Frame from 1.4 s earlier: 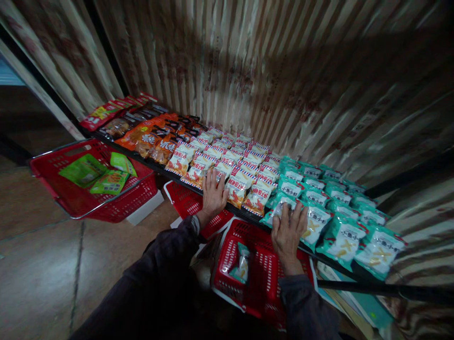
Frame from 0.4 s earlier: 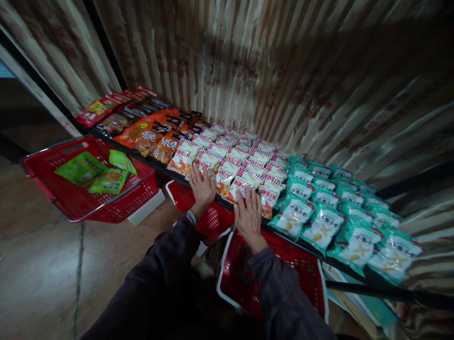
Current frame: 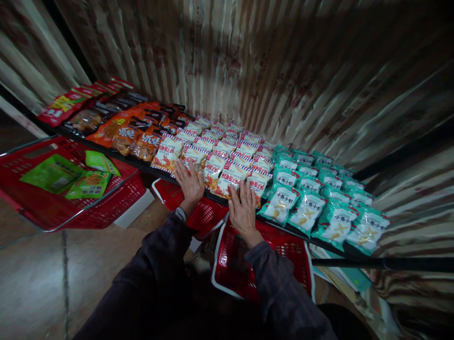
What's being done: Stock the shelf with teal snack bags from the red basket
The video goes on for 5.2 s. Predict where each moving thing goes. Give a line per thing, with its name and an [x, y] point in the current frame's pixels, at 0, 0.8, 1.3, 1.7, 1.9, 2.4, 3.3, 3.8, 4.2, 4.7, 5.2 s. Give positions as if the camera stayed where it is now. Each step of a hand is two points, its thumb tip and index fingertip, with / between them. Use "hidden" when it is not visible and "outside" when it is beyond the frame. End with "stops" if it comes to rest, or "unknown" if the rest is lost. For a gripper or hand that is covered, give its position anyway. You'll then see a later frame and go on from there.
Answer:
teal snack bag: [279, 203] [279, 203] [279, 200] [278, 198] [279, 197] [277, 197] [280, 197] [283, 195] stops
teal snack bag: [307, 212] [307, 212] [307, 212] [307, 212] [307, 212] [309, 208] [304, 207] [303, 203] stops
left hand: [201, 171]/[189, 160] [233, 193]/[229, 176] [241, 194]/[238, 179] [264, 211]/[268, 196] [268, 210]/[272, 194] [269, 206]/[272, 191] [283, 212]/[282, 198] [284, 209]/[290, 195] stops
right hand: [232, 202]/[230, 186] [240, 204]/[244, 189] [266, 213]/[273, 198] [271, 212]/[272, 196] [274, 211]/[275, 195] [282, 215]/[291, 199] [296, 215]/[308, 201] [294, 215]/[299, 200] stops

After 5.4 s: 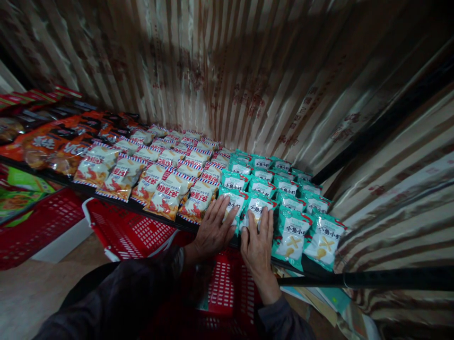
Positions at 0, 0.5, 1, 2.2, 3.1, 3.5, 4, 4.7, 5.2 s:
teal snack bag: [231, 209] [232, 209] [228, 207] [230, 206] [229, 207] [229, 207] [229, 209] [224, 209] [221, 210]
left hand: [233, 225]/[238, 208] [233, 226]/[241, 211] [233, 226]/[238, 208] [234, 226]/[239, 209] [233, 228]/[240, 212] [233, 229]/[240, 214] [229, 230]/[234, 211] [202, 221]/[205, 201] [202, 219]/[207, 200]
right hand: [246, 228]/[249, 210] [245, 228]/[249, 211] [244, 229]/[247, 211] [244, 228]/[249, 210] [245, 230]/[251, 211] [243, 233]/[249, 214] [238, 239]/[244, 221] [202, 225]/[208, 203] [198, 227]/[202, 204]

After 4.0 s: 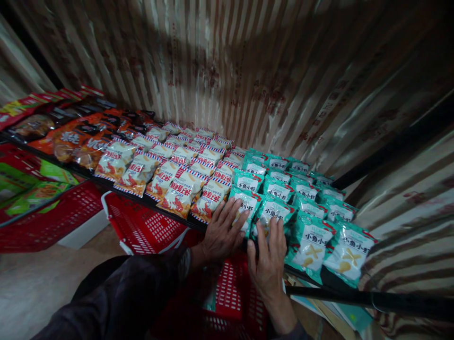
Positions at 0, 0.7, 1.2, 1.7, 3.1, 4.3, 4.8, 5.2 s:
left hand: [242, 231]/[248, 212] [215, 220]/[218, 200] [214, 218]/[219, 199] [215, 216]/[221, 199] [198, 217]/[198, 196] [195, 205]/[194, 186] [197, 206]/[195, 186] [220, 231]/[226, 212]
right hand: [252, 242]/[260, 224] [215, 225]/[222, 202] [211, 226]/[216, 203] [227, 225]/[233, 205] [231, 227]/[233, 207] [230, 226]/[232, 207] [228, 229]/[230, 210] [231, 231]/[234, 211]

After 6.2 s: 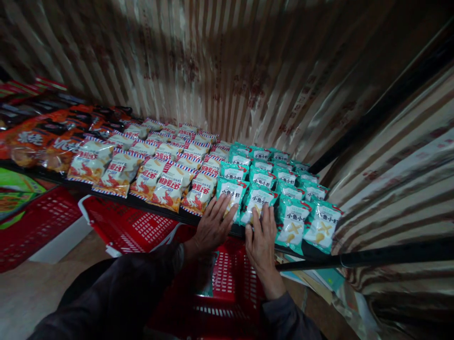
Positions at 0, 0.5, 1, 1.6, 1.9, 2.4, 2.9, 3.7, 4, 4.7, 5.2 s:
teal snack bag: [293, 224] [293, 224] [293, 224] [292, 220] [288, 219] [286, 217] [286, 218] [283, 212] stops
teal snack bag: [323, 226] [323, 226] [323, 226] [323, 226] [323, 226] [323, 226] [321, 220] [316, 218] stops
left hand: [230, 220]/[237, 206] [231, 220]/[238, 205] [231, 220]/[237, 204] [231, 221]/[240, 207] [231, 221]/[242, 207] [229, 220]/[242, 207] [285, 259]/[298, 244] [284, 239]/[297, 225] [282, 240]/[295, 226] [290, 239]/[302, 228] [284, 236]/[300, 225]
right hand: [249, 226]/[254, 208] [250, 225]/[255, 207] [248, 222]/[255, 203] [270, 221]/[281, 203] [290, 219]/[306, 202] [285, 217]/[297, 200] [324, 221]/[343, 207] [313, 220]/[330, 207] [311, 220]/[326, 207] stops

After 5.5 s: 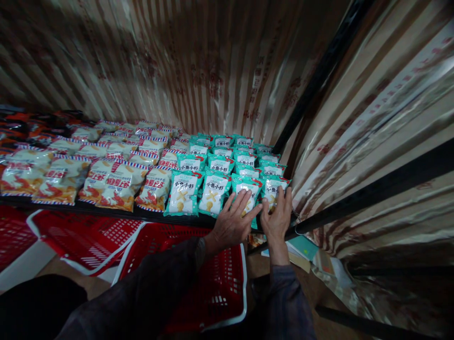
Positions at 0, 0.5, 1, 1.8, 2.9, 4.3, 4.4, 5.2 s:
left hand: [248, 222]/[259, 206] [247, 220]/[259, 206] [246, 219]/[258, 204] [247, 222]/[259, 208] [189, 222]/[195, 204] [188, 212]/[191, 193] stops
right hand: [265, 200]/[279, 186] [265, 201]/[278, 186] [264, 201]/[277, 187] [263, 202]/[279, 188] [200, 223]/[199, 203] [201, 212]/[202, 194] [201, 211]/[202, 193] [204, 209]/[202, 193]

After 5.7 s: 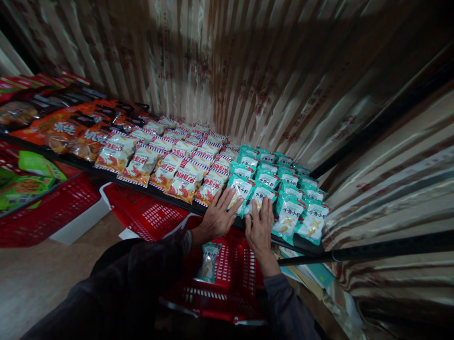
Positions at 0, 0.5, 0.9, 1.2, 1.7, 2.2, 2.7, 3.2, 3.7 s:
left hand: [235, 215]/[242, 200] [234, 216]/[241, 200] [230, 217]/[236, 200] [216, 218]/[223, 201] [205, 215]/[208, 197] [207, 211]/[209, 193] [207, 209]/[210, 190] [196, 207]/[195, 188] [194, 201]/[196, 184]
right hand: [249, 216]/[253, 200] [248, 217]/[252, 201] [238, 219]/[243, 203] [217, 224]/[221, 204] [199, 223]/[203, 202] [200, 220]/[203, 201] stops

